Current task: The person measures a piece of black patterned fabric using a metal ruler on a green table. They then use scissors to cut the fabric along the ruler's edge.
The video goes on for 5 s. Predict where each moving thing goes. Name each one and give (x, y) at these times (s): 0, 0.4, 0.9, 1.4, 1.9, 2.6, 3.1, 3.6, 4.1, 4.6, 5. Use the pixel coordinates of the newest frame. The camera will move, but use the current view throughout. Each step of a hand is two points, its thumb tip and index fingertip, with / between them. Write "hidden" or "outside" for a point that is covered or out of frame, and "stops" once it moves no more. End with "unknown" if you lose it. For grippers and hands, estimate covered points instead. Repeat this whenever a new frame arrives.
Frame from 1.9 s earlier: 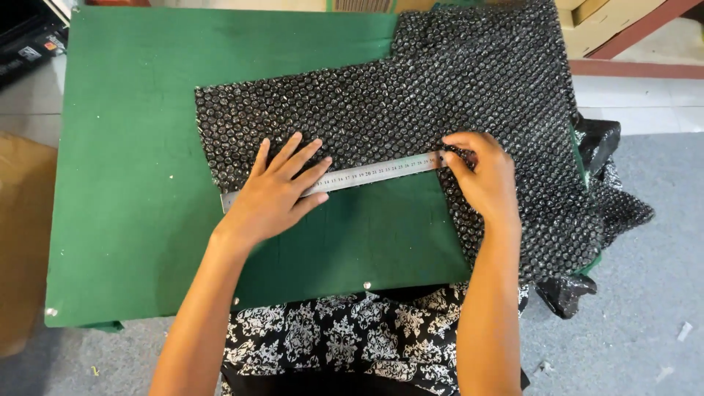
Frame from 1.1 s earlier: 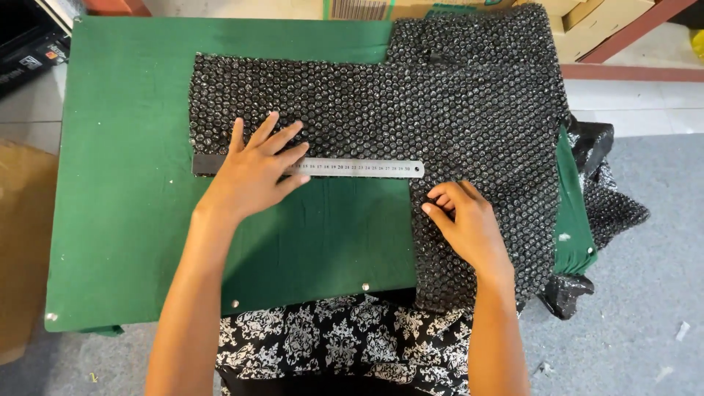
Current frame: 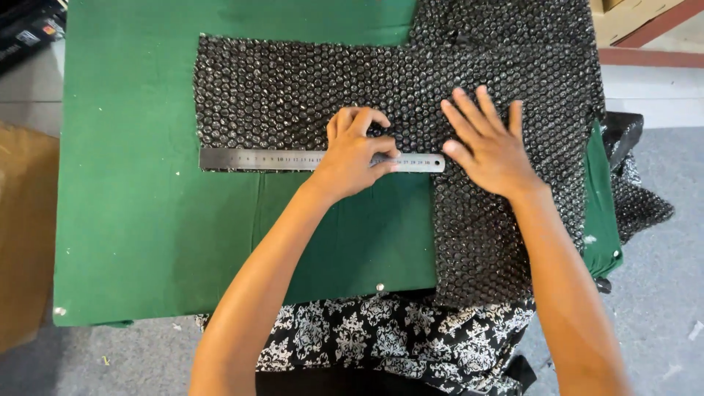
left hand: (393, 167)/(387, 159) (396, 167)/(389, 158) (392, 169)/(385, 154) (273, 140)/(272, 96) (225, 149)/(236, 103) (225, 153)/(224, 150) (227, 151)/(228, 154) (385, 159)/(387, 148) (383, 163)/(382, 155) stops
right hand: (442, 141)/(442, 105) (485, 116)/(487, 108) (435, 168)/(436, 153) (435, 172)/(432, 154) (438, 170)/(431, 152) (439, 169)/(435, 154) stops

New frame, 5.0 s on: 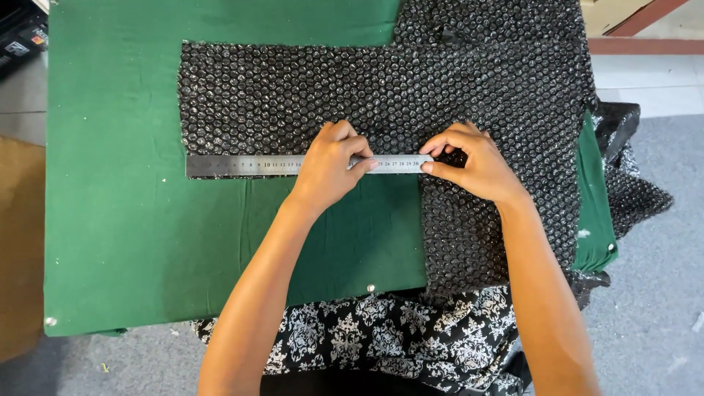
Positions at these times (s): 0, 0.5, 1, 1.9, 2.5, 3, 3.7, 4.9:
metal ruler: (309, 165) (309, 168) (306, 164) (307, 166) (343, 105) (370, 111) (390, 111) (377, 110)
black bubble wrap sheet: (422, 119) (422, 119) (422, 119) (422, 119) (422, 119) (422, 119) (422, 119) (405, 127)
left hand: (370, 164)/(365, 160) (372, 166)/(364, 158) (370, 165)/(363, 159) (371, 176)/(362, 155) outside/(372, 15) (368, 49)/(342, 52) (393, 148)/(379, 109) (387, 160)/(378, 115)

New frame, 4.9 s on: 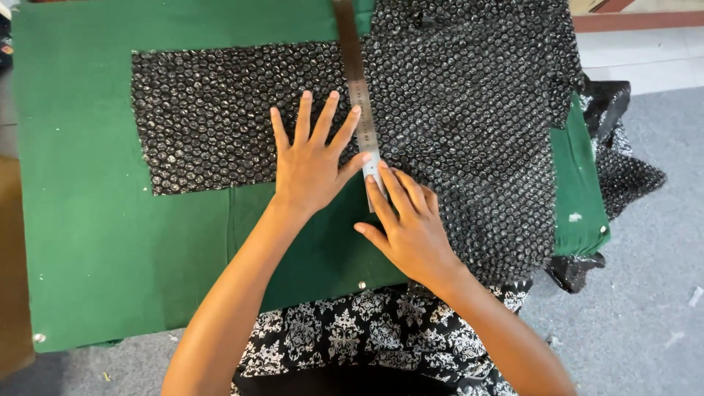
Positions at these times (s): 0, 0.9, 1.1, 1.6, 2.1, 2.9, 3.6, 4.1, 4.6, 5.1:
black-handled scissors: hidden hidden hidden hidden hidden hidden hidden (629, 152) (471, 144) (454, 138)
left hand: (371, 153)/(359, 107) (359, 145)/(353, 106) (351, 148)/(350, 113) (353, 144)/(350, 109) stops
right hand: (353, 224)/(367, 178) (367, 211)/(364, 187) (367, 213)/(374, 185) (368, 212)/(379, 188) (421, 181)/(435, 136) (581, 174)/(562, 160) (571, 222)/(565, 176) (672, 166)/(671, 174) (520, 140)/(515, 143) (463, 167)/(476, 157)

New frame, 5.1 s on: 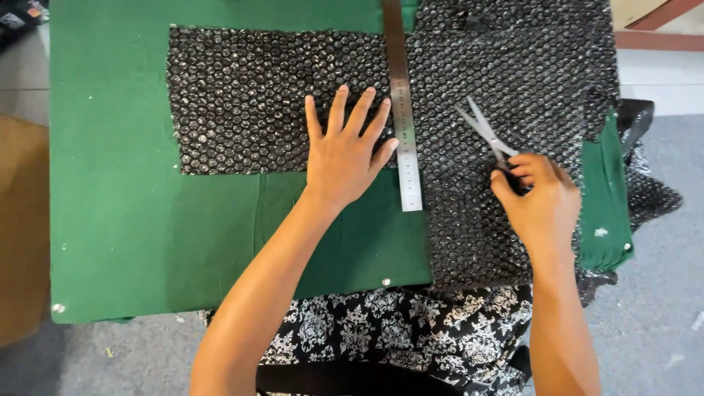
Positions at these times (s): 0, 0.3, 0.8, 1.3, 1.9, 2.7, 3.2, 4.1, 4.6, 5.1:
metal ruler: (401, 99) (401, 99) (401, 103) (398, 103) (395, 98) (394, 98) (394, 98) (390, 96) (393, 95) (359, 97)
black-handled scissors: (494, 142) (499, 139) (497, 139) (497, 139) (496, 141) (496, 142) (499, 146) (469, 143) (475, 146) (474, 147)
left hand: (397, 140)/(389, 102) (398, 141)/(389, 99) (395, 142)/(388, 100) (408, 154)/(396, 99) (408, 157)/(397, 105) (407, 162)/(394, 106) (407, 162)/(394, 106) (411, 161)/(403, 159) (404, 147)/(378, 130) (352, 136)/(333, 122)
right hand: (498, 172)/(513, 162) (482, 164)/(501, 158) (404, 202)/(432, 201) (405, 212)/(413, 201) (523, 166)/(520, 153) (508, 178)/(518, 141) (517, 179)/(516, 148) (468, 176)/(444, 154) stops

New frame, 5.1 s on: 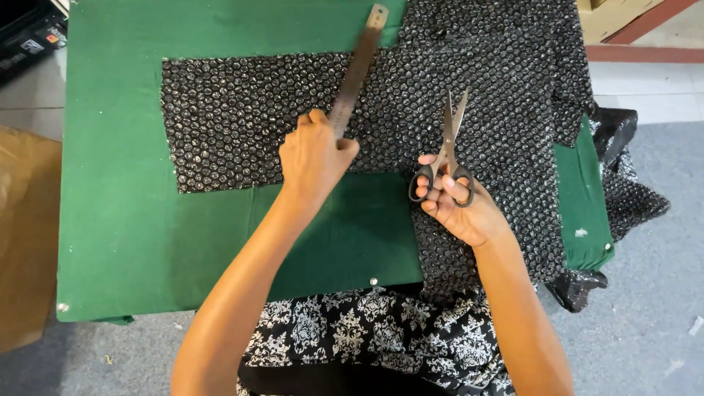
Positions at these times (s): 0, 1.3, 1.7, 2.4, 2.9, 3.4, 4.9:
metal ruler: (343, 108) (319, 34) stops
black-handled scissors: (448, 151) (438, 148) (439, 150) (461, 158) (471, 171) (445, 192) (415, 174)
left hand: (338, 144)/(321, 131) (254, 59)/(292, 19) (310, 81)/(325, 49) (396, 172)/(403, 144) (396, 169)/(397, 171) (396, 162)/(396, 172) (420, 187)/(405, 148)
right hand: (444, 179)/(423, 158) (433, 180)/(416, 163) (434, 180)/(417, 164) (465, 175)/(441, 163) (471, 193)/(440, 179) (458, 218)/(424, 215) (416, 182)/(401, 195)

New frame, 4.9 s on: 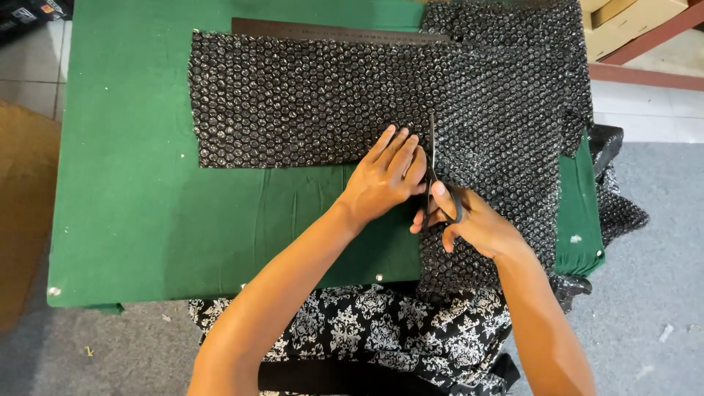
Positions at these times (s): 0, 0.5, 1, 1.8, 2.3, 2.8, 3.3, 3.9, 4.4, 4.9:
left hand: (436, 189)/(422, 150) (429, 166)/(419, 148) (417, 152)/(420, 147) stops
right hand: (432, 184)/(411, 196) (431, 183)/(412, 199) (431, 184)/(415, 200) (430, 185)/(419, 201) (429, 185)/(420, 199) (429, 186)/(421, 201) (427, 184)/(419, 202) (425, 177)/(417, 196) (427, 177)/(417, 196) (428, 169)/(415, 195)

